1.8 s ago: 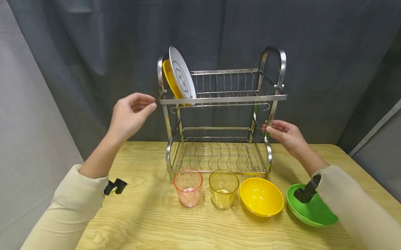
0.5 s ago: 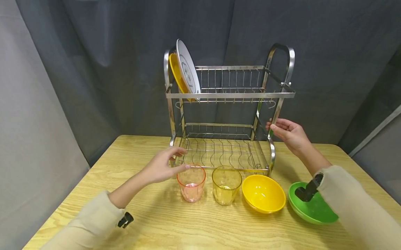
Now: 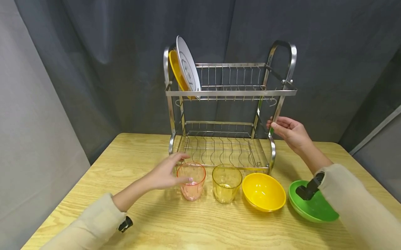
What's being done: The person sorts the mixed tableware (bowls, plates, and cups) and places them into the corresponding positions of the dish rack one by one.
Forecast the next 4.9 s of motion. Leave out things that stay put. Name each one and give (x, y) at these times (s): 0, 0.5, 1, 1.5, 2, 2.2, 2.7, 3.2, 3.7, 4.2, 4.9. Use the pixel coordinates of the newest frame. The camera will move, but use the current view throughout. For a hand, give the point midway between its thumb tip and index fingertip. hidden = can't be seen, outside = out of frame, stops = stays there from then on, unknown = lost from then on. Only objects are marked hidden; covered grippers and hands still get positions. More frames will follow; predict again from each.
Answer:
left hand: (198, 166) (204, 169) (204, 170) (203, 172) (202, 172) (200, 172) (196, 173) (195, 173) (195, 174) (194, 174) (196, 170)
right hand: (275, 122) (275, 121) (281, 126) (270, 139) (256, 149) (253, 152) (248, 155) (244, 159) (241, 160) (236, 161) (233, 163)

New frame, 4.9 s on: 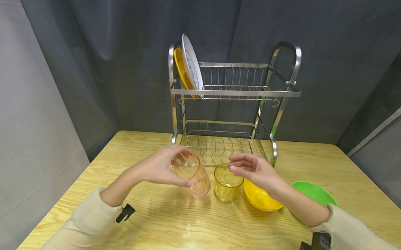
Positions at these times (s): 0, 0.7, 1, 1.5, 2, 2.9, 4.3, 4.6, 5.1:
pink translucent cup: (192, 176) (197, 170) (201, 167) (206, 163) (213, 166) (221, 161) (225, 150) (221, 147) (214, 133)
left hand: (198, 168) (199, 162) (199, 159) (201, 155) (206, 158) (195, 150) (179, 118) stops
right hand: (235, 163) (230, 168) (229, 168) (228, 164) (227, 163) (231, 157) (234, 144) (233, 140) (226, 126)

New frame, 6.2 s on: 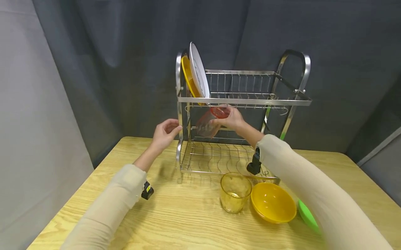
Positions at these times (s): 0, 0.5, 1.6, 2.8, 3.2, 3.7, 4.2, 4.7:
pink translucent cup: (212, 122) (211, 134) stops
left hand: (188, 125) (188, 126) (187, 126) (188, 126) (188, 126) (185, 124) (179, 136) (178, 146)
right hand: (220, 115) (217, 125) (221, 122) (235, 154) (237, 172) (233, 184) stops

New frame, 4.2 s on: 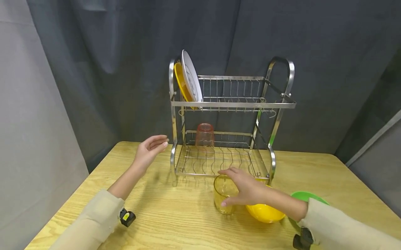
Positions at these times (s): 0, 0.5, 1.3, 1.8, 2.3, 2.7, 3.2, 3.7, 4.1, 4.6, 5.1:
yellow translucent cup: (226, 194) (226, 194) (225, 207) (222, 207) (221, 209) (220, 207) (219, 206) (218, 203) (216, 199) (215, 195) (216, 190)
left hand: (173, 140) (173, 149) (179, 171) (187, 177) (191, 180) (192, 182) (194, 185) (195, 184) (196, 186) (200, 186) (205, 183)
right hand: (226, 186) (225, 186) (226, 202) (225, 201) (227, 200) (229, 194) (229, 191) (230, 188) (228, 185) (228, 181) (230, 177)

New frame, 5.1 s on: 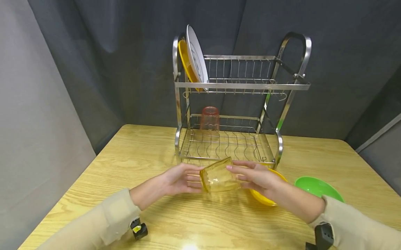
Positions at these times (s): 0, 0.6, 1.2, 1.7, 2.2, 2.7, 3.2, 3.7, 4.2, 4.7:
yellow translucent cup: (220, 176) (219, 173) (218, 171) (217, 168) (219, 159) (218, 147) (222, 137) (228, 132) (233, 128) (237, 119)
left hand: (209, 169) (212, 167) (214, 166) (215, 161) (215, 150) (214, 138) (215, 126) (226, 121) (233, 117) (241, 109)
right hand: (235, 164) (233, 161) (234, 160) (237, 158) (249, 154) (264, 146) (281, 133) (288, 129) (289, 120) (286, 113)

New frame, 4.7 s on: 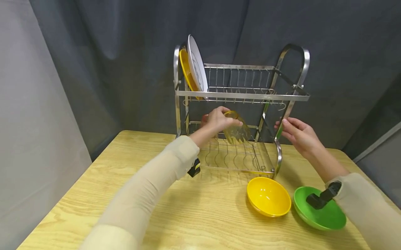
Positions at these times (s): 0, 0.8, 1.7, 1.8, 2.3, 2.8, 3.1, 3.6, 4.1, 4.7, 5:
left hand: (240, 117) (247, 116) (247, 122) (248, 122) (247, 123) (246, 120) (247, 121) (253, 130) (256, 153) (253, 183) (254, 188)

